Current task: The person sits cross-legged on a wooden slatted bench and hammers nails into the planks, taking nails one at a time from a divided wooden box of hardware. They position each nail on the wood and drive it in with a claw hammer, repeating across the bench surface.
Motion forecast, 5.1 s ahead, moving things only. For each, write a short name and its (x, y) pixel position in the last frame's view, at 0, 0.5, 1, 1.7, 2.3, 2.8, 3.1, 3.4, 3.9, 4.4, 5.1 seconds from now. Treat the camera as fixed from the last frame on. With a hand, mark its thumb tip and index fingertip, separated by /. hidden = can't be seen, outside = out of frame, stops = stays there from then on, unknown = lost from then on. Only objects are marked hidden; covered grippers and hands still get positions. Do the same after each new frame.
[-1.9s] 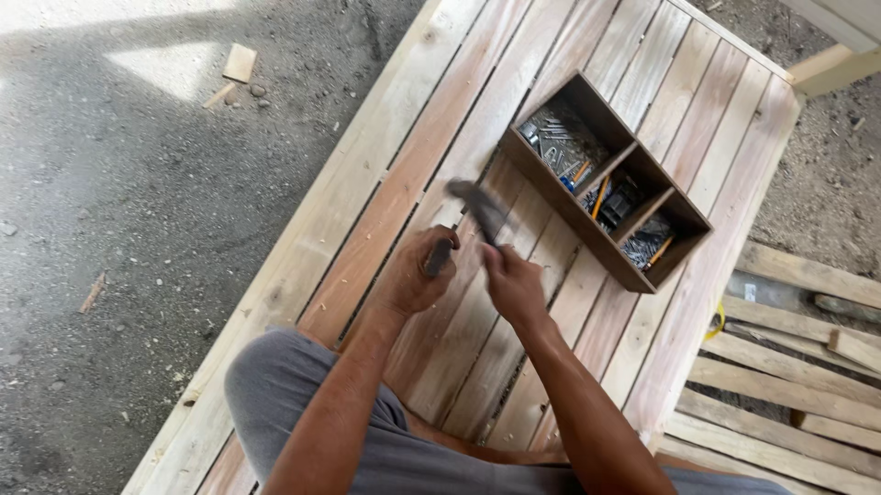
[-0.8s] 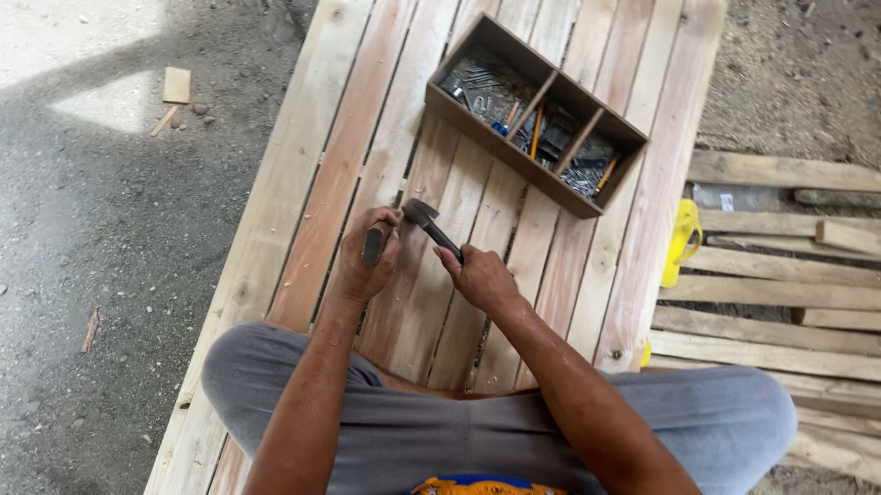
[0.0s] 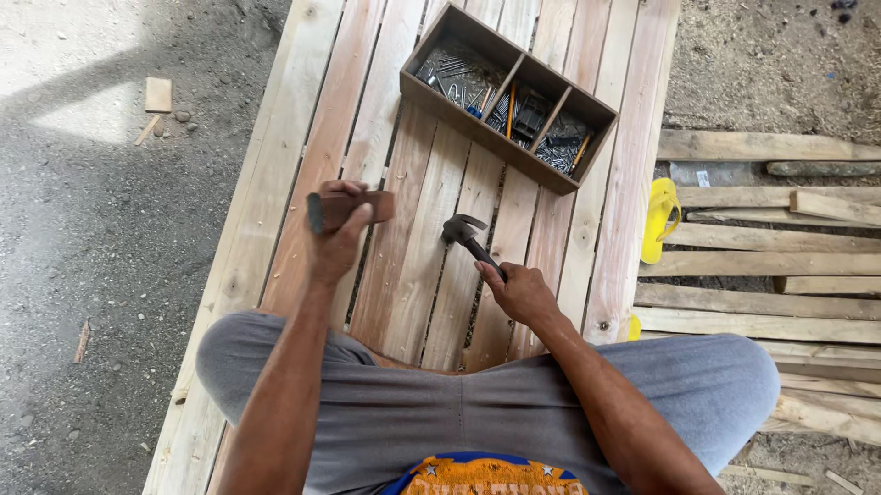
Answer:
claw hammer with black handle: (474, 246) (474, 237) (459, 230) (531, 209) (528, 201) (577, 204) (495, 216) (490, 181) (435, 191) (437, 187) (462, 160)
flat brown and orange bar: (350, 209) (383, 214) (406, 207) (426, 225) (426, 219) (434, 218) (433, 220) (427, 223) (420, 220) (398, 215) (397, 192)
left hand: (365, 208)/(355, 193) (403, 213)/(400, 198) (427, 212)/(426, 190) (434, 222)/(427, 195) (431, 219)/(428, 196) (436, 218)/(431, 194) (433, 216)/(432, 196) (435, 222)/(431, 198) (430, 214)/(427, 191) (414, 216)/(412, 196) (416, 203)/(416, 191)
right hand: (479, 265)/(498, 295) (479, 255)/(491, 285) (474, 257)/(487, 279) (543, 253)/(535, 273) (527, 238)/(518, 244) (580, 243)/(559, 245) (521, 246)/(519, 258) (480, 204)/(475, 202) (447, 203)/(457, 218) (453, 206)/(471, 235) (489, 199)/(493, 217)

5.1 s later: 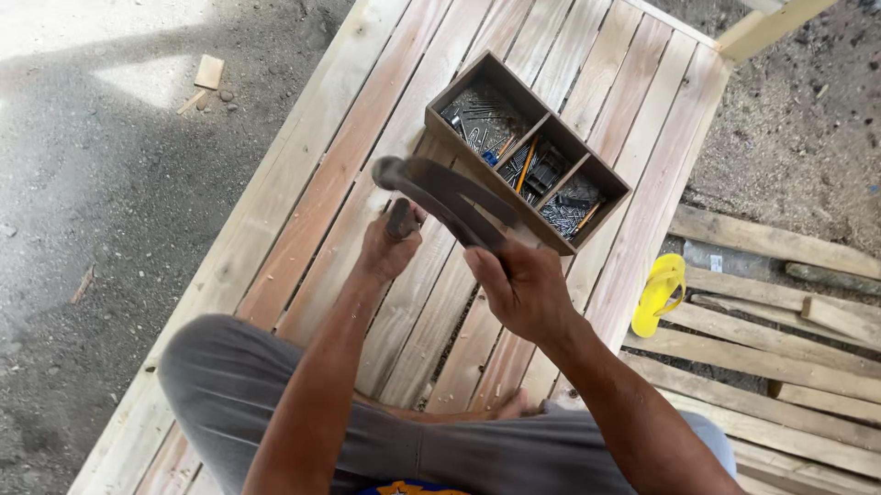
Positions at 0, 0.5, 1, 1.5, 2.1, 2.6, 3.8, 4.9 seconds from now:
claw hammer with black handle: (454, 213) (548, 220) (535, 233) (471, 231) (483, 243) (533, 265) (517, 243) (520, 262)
flat brown and orange bar: (401, 219) (419, 236) (411, 216) (407, 221) (400, 247) (426, 240) (443, 244) (437, 238)
left hand: (416, 233)/(419, 221) (424, 242)/(423, 216) (419, 234)/(424, 217) (417, 237)/(421, 219) (412, 243)/(416, 229) (449, 249)/(449, 230) (455, 254)/(459, 236) (450, 251)/(456, 234)
right hand: (469, 257)/(474, 271) (550, 264)/(534, 293) (546, 270)/(537, 301) (474, 250)/(484, 276) (479, 265)/(481, 275) (533, 279)/(537, 314) (532, 276)/(542, 308) (514, 282)/(513, 287)

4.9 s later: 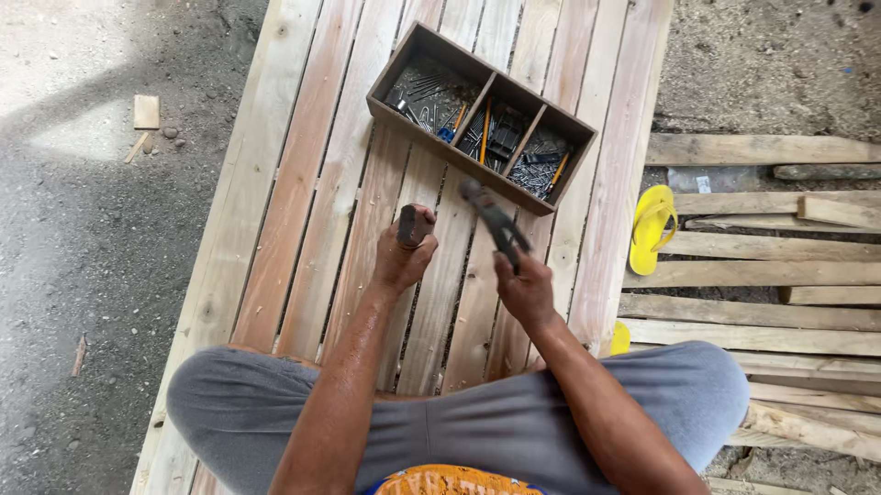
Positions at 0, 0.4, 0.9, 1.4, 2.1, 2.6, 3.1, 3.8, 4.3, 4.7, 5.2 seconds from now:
claw hammer with black handle: (500, 231) (487, 242) (492, 161) (486, 190) (448, 275) (463, 300) (475, 315) (487, 333) (517, 383) (553, 400) (600, 425)
flat brown and orange bar: (412, 227) (433, 269) (333, 267) (329, 266) (343, 291) (352, 305) (352, 307) (393, 316) (387, 331) (399, 336) (403, 348)
divided wooden hardware box: (480, 120) (480, 120) (480, 120) (479, 114) (434, 221) (431, 251) (441, 271) stops
left hand: (428, 237)/(429, 218) (435, 256)/(436, 243) (377, 277)/(361, 245) (380, 274)/(356, 243) (398, 277)/(379, 248) (413, 300)/(404, 266) (415, 301)/(401, 262) (439, 337)/(426, 285) (441, 356)/(406, 310) (432, 337)/(422, 321) (480, 287)/(478, 294)
right hand: (497, 252)/(499, 258) (487, 259)/(507, 277) (485, 183)/(495, 217) (473, 210)/(483, 221) (441, 302)/(450, 307) (457, 328)/(468, 336) (465, 342)/(480, 350) (475, 363)/(483, 358) (517, 404)/(527, 407) (534, 418)/(544, 430) (579, 447)/(585, 455)

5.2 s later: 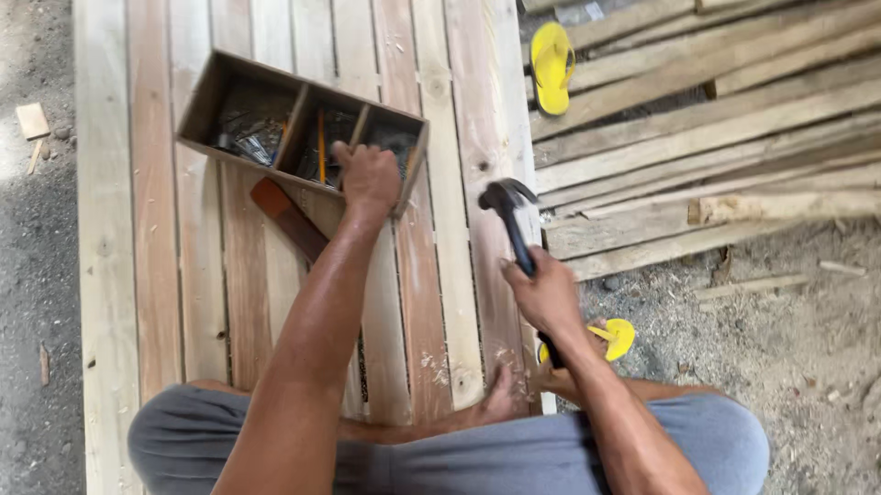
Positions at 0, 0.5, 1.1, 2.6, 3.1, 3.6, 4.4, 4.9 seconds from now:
claw hammer with black handle: (516, 239) (458, 221) (531, 248) (546, 260) (523, 265) (530, 265) (529, 254) (533, 257)
left hand: (381, 169)/(384, 179) (387, 161)/(382, 162) (434, 199)/(442, 188) (486, 236)/(488, 228) (484, 237)/(488, 227) (482, 236)/(487, 230) (480, 229)/(483, 221) (481, 233)/(483, 229)
right hand: (500, 266)/(513, 276) (447, 248)/(463, 261) (516, 270)/(531, 280) (534, 281)/(543, 289) (521, 284)/(534, 295) (524, 284)/(539, 297) (521, 274)/(534, 286) (526, 281)/(539, 293)

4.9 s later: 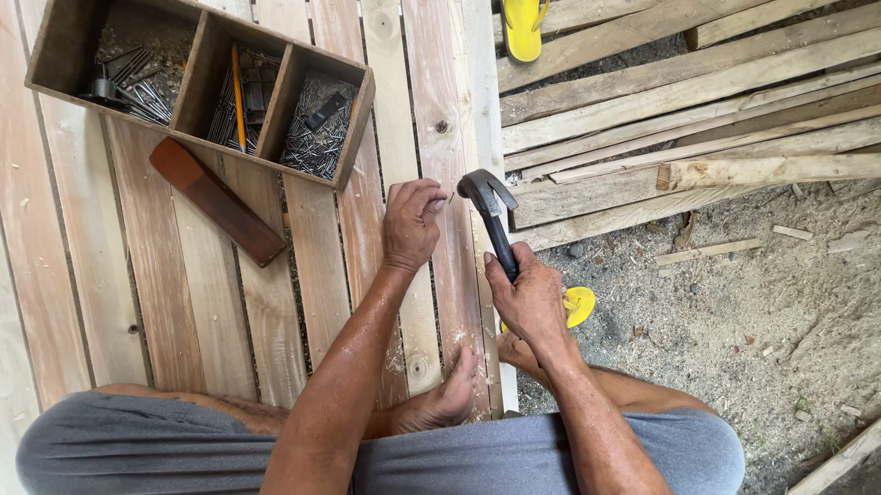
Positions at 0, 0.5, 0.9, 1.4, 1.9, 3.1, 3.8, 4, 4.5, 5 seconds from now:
claw hammer with black handle: (496, 230) (490, 236) (504, 234) (509, 219) (500, 222) (447, 216) (450, 223) (457, 217) (461, 231) (465, 238)
small steel nail: hidden hidden hidden hidden hidden hidden (392, 197) (403, 202) (409, 209) (411, 204)
left hand: (439, 200)/(441, 196) (444, 203)/(446, 195) (444, 205)/(446, 198) (456, 209)/(446, 194) (452, 188)/(451, 175) (331, 130)/(335, 134) (391, 199)/(388, 188) (402, 202)/(401, 197) (408, 207)/(409, 204) (408, 205)/(409, 202)
right hand: (487, 257)/(501, 270) (486, 267)/(497, 278) (495, 270)/(503, 272) (500, 251)/(506, 257) (491, 246)/(505, 251) (444, 242)/(460, 253) (444, 248)/(459, 260) (449, 244)/(469, 258) (456, 260)/(469, 271) (455, 266)/(462, 267)

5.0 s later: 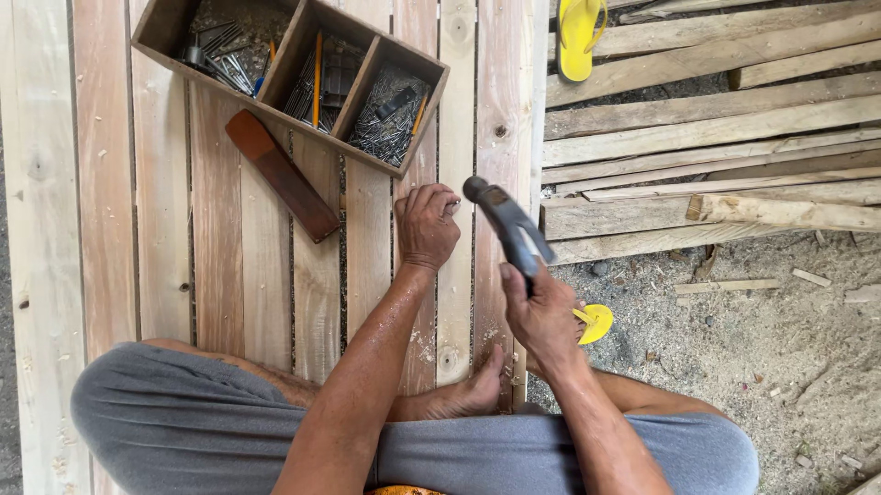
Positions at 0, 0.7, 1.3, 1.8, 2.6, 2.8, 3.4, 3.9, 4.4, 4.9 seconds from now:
claw hammer with black handle: (513, 241) (466, 224) (451, 221) (476, 211) (491, 218) (472, 222) (507, 193) (469, 220) (482, 218) (453, 204)
flat brown and orange bar: (282, 176) (282, 176) (336, 255) (342, 266) stops
small steel nail: hidden hidden hidden hidden (389, 136) (386, 133) (414, 187) (419, 194) (420, 196) hidden
left hand: (453, 204)/(455, 201) (387, 189)/(373, 173) (404, 225)/(390, 222) (387, 124)/(389, 137) (386, 136)/(371, 140) (389, 145)/(382, 133) (415, 196)/(416, 190) (418, 198)/(419, 193) (419, 197)/(421, 193) (385, 212)/(384, 200)
right hand: (503, 266)/(505, 268) (460, 235)/(475, 262) (435, 252)/(463, 257) (456, 242)/(484, 243) (474, 252)/(498, 251) (458, 257)/(478, 261) (488, 221)/(500, 229) (464, 251)/(481, 263) (472, 254)/(479, 263) (450, 225)/(469, 245)

